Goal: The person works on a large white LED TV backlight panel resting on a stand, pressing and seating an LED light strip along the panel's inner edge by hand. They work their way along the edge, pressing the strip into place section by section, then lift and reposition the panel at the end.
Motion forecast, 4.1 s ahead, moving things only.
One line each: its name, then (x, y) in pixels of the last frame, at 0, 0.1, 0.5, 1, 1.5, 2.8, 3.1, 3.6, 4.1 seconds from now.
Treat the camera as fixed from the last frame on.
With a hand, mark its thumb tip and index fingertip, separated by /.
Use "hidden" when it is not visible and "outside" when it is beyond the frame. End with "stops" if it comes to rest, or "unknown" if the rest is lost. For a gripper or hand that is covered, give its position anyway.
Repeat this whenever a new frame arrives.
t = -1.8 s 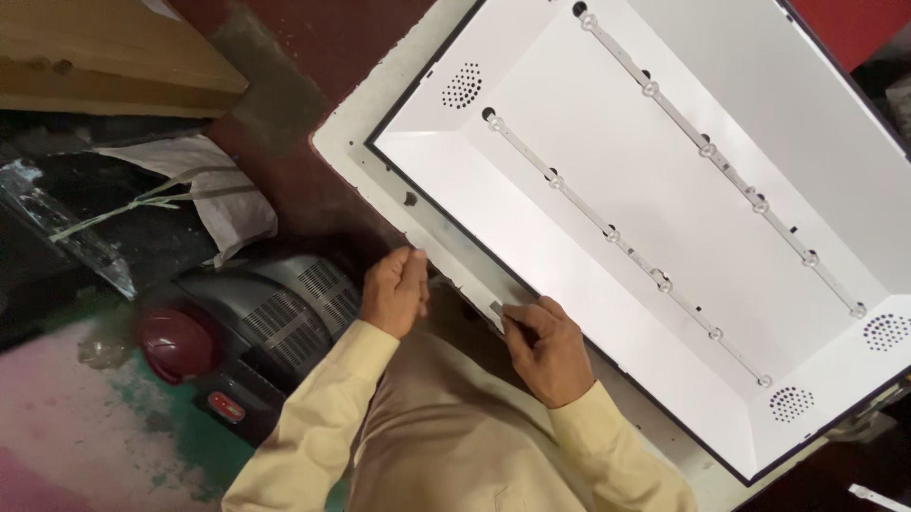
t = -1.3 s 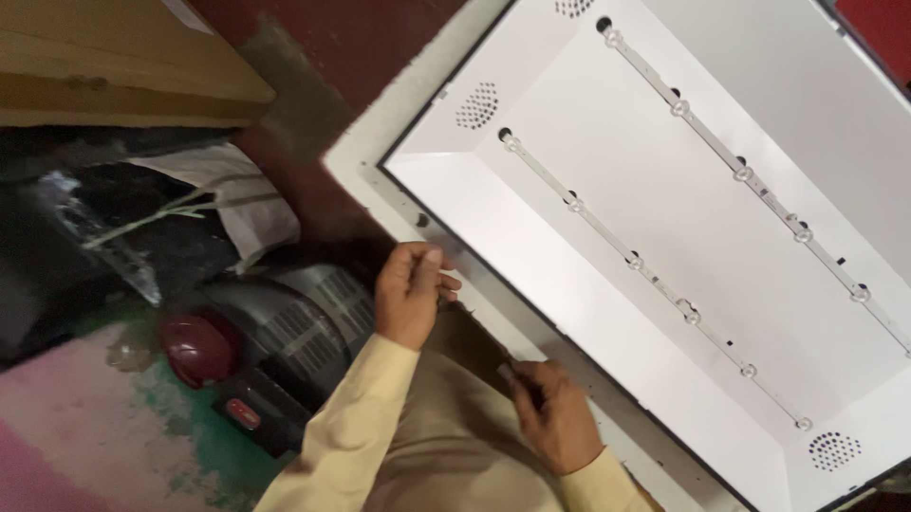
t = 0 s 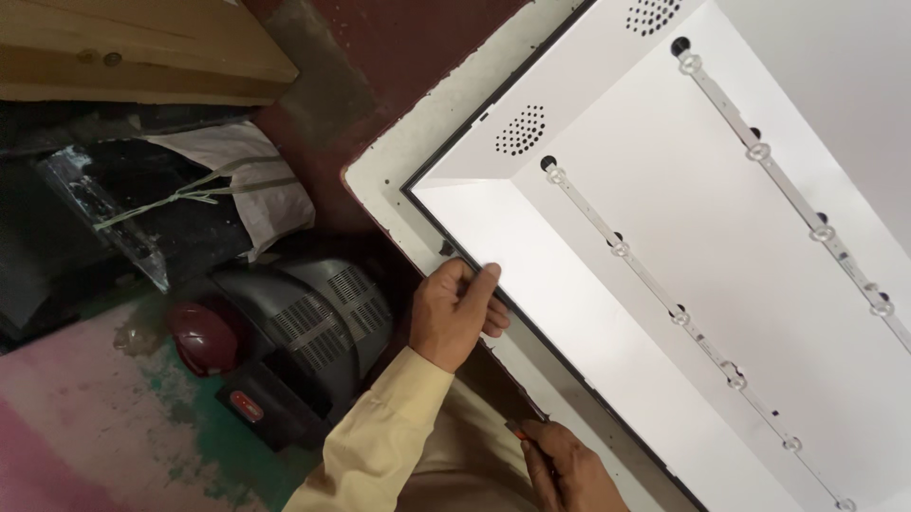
small orange-handled blade cutter: (521, 434) (521, 434) (532, 424) (540, 325) (529, 318) (586, 372) (616, 396) (678, 487) outside
left hand: (494, 267)/(486, 296) (492, 269)/(489, 297) (435, 282)/(433, 281) (476, 302)/(483, 292) (509, 287)/(507, 285) (548, 328)/(530, 340) (450, 327)/(447, 336) (541, 420)/(542, 397) (630, 442)/(629, 445)
right hand: (527, 444)/(524, 429) (530, 445)/(526, 430) (538, 437)/(534, 420) (544, 338)/(547, 323) (535, 328)/(537, 318) (591, 388)/(593, 374) (619, 413)/(621, 397) (682, 501)/(684, 484) outside

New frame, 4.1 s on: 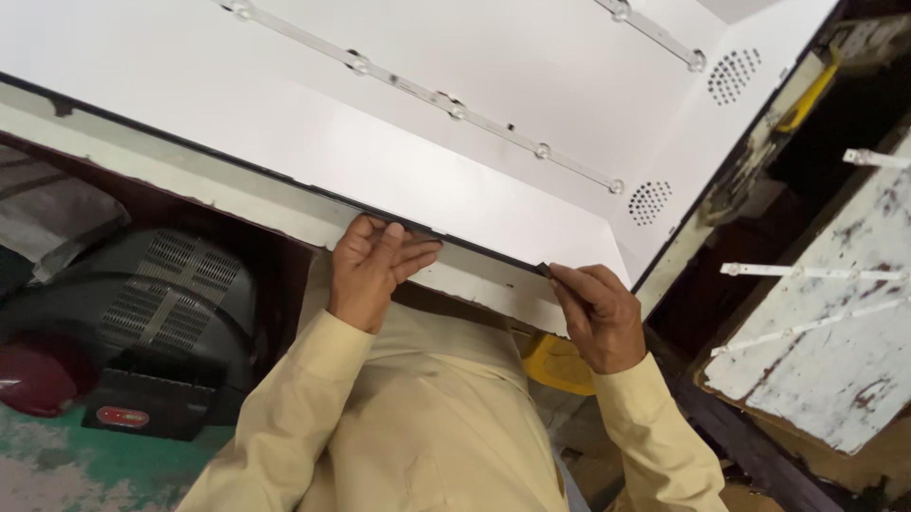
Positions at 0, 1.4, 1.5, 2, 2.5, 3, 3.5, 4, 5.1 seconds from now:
small orange-handled blade cutter: (551, 273) (549, 272) (542, 269) (550, 271) (541, 268) (588, 300) (619, 346) (583, 331) (596, 290)
left hand: (398, 223)/(404, 229) (498, 245)/(512, 243) (497, 246)/(510, 244) (499, 245)/(512, 246) (495, 247)/(506, 252) (520, 269)/(524, 272) (529, 276)/(526, 266) (435, 332)/(417, 328) (533, 257)/(549, 266)
right hand: (557, 287)/(554, 268) (554, 284)/(552, 271) (547, 280)/(546, 268) (559, 282)/(554, 271) (548, 279)/(545, 268) (590, 309)/(592, 301) (619, 352)/(622, 344) (582, 336)/(587, 326) (600, 299)/(598, 289)

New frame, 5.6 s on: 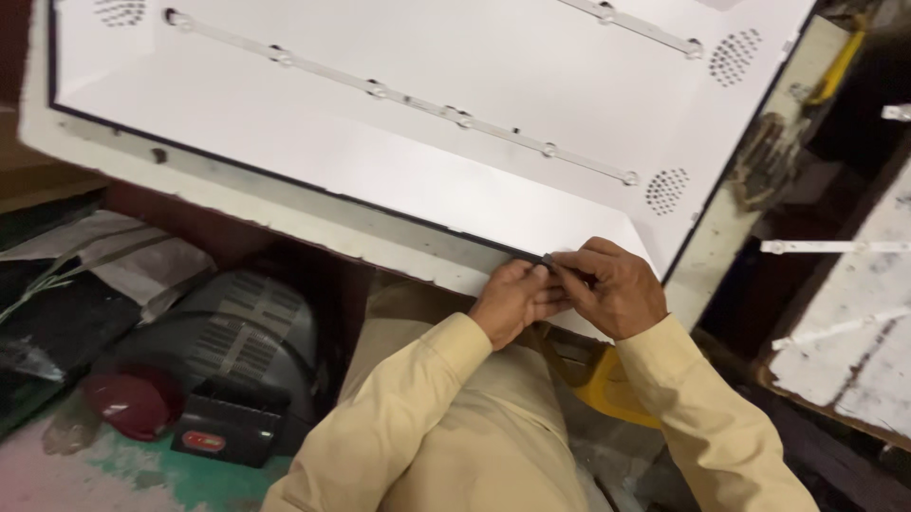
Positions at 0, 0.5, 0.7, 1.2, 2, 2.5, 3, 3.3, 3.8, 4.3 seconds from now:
small orange-handled blade cutter: (554, 265) (501, 246) (472, 236) (441, 223) (440, 222) (428, 219) (414, 214) (437, 220) (428, 218) (426, 218)
left hand: (544, 261)/(564, 262) (491, 244)/(503, 244) (493, 244)/(506, 240) (411, 218)/(413, 216) (414, 215)/(414, 209) (418, 210)/(413, 202) (418, 212)/(415, 202) (415, 218)/(417, 212) (405, 212)/(408, 211) (410, 210)/(410, 207)
right hand: (562, 272)/(557, 258) (509, 254)/(502, 241) (480, 246)/(476, 231) (450, 232)/(443, 219) (442, 227)/(444, 219) (429, 221)/(437, 221) (413, 219)/(419, 216) (439, 225)/(441, 219) (429, 225)/(433, 218) (426, 223)/(433, 222)

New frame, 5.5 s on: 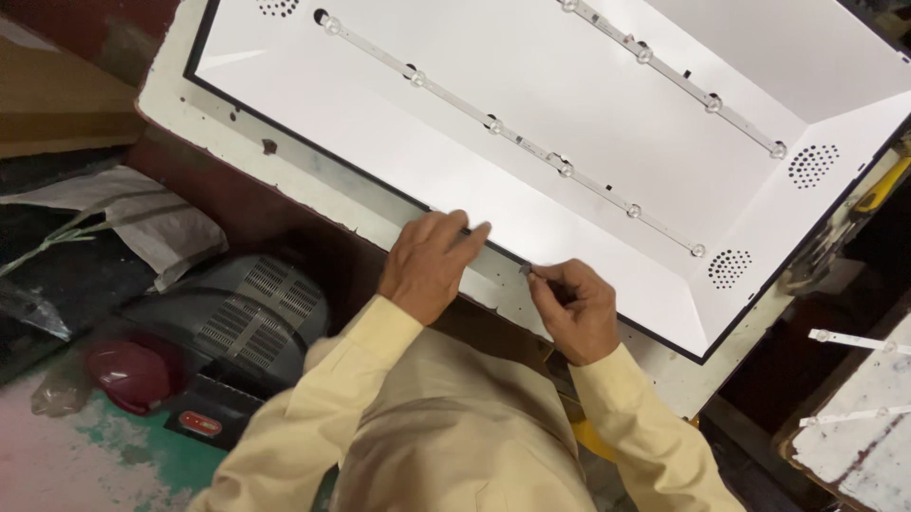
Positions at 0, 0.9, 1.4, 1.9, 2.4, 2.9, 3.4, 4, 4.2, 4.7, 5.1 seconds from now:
small orange-handled blade cutter: (532, 273) (522, 311) (558, 317) (552, 306) (552, 319) (564, 272) (569, 267) (563, 257) (566, 259) (582, 280) (552, 285)
left hand: (463, 257)/(479, 232) (499, 308)/(502, 301) (453, 304)/(434, 313) (478, 229)/(479, 240) (472, 234)/(478, 250) (472, 236)/(493, 252) (474, 231)/(497, 245) (492, 240)/(509, 248) stops
right hand: (533, 279)/(536, 279) (520, 316)/(523, 308) (534, 319)/(552, 291) (547, 304)/(546, 271) (544, 313)/(549, 272) (542, 267)/(548, 261) (552, 273)/(554, 262) (543, 270)/(551, 273) (548, 273)/(557, 278) (561, 279)/(557, 264) (550, 290)/(558, 271)

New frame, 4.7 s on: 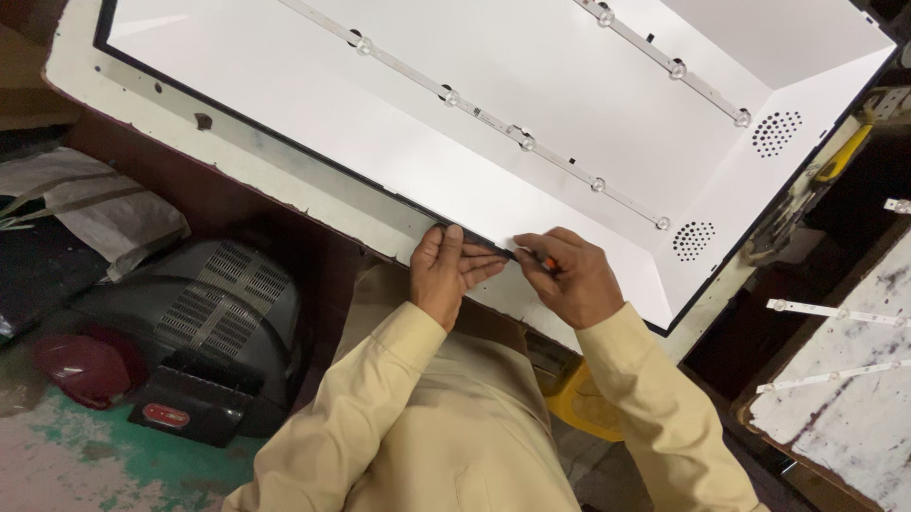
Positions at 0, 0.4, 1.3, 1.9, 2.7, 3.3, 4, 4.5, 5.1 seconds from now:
small orange-handled blade cutter: (545, 260) (515, 266) (564, 279) (544, 258) (538, 351) (550, 266) (559, 316) (565, 350) (536, 281)
left hand: (455, 222)/(475, 231) (456, 218)/(474, 228) (471, 230)/(488, 239) (473, 227)/(487, 235) (468, 232)/(478, 247) (481, 236)/(494, 247) (483, 233)/(495, 243) (478, 238)/(489, 255) (484, 237)/(501, 250)
right hand: (524, 260)/(519, 244) (513, 271)/(521, 252) (535, 271)/(542, 265) (520, 262)/(530, 260) (524, 350)/(519, 338) (524, 258)/(532, 258) (536, 269)/(548, 273) (550, 337)/(548, 328) (533, 294)/(543, 269)

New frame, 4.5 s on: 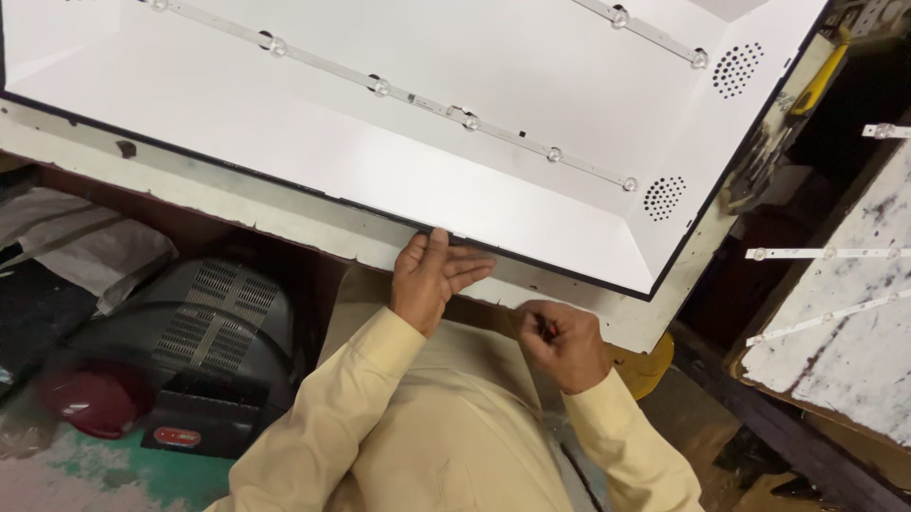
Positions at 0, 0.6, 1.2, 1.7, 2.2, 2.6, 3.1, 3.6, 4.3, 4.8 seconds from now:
small orange-handled blade cutter: (542, 329) (503, 264) (579, 319) (587, 278) hidden hidden hidden hidden (648, 310) (672, 319)
left hand: (439, 227)/(455, 242) (443, 225)/(464, 236) (476, 243)/(484, 259) (506, 246)/(520, 260) (506, 245)/(519, 254) (508, 245)/(515, 263) (508, 244)/(523, 251) (508, 247)/(513, 266) (544, 272)/(551, 282) (586, 273)/(600, 281)
right hand: (526, 317)/(523, 308) (501, 277)/(508, 251) (551, 323)/(568, 298) (561, 272)/(563, 261) (553, 278)/(560, 268) (580, 329)/(583, 326) (547, 292)/(536, 260) (561, 331)/(575, 322) (648, 314)/(649, 295) (666, 313)/(668, 304)

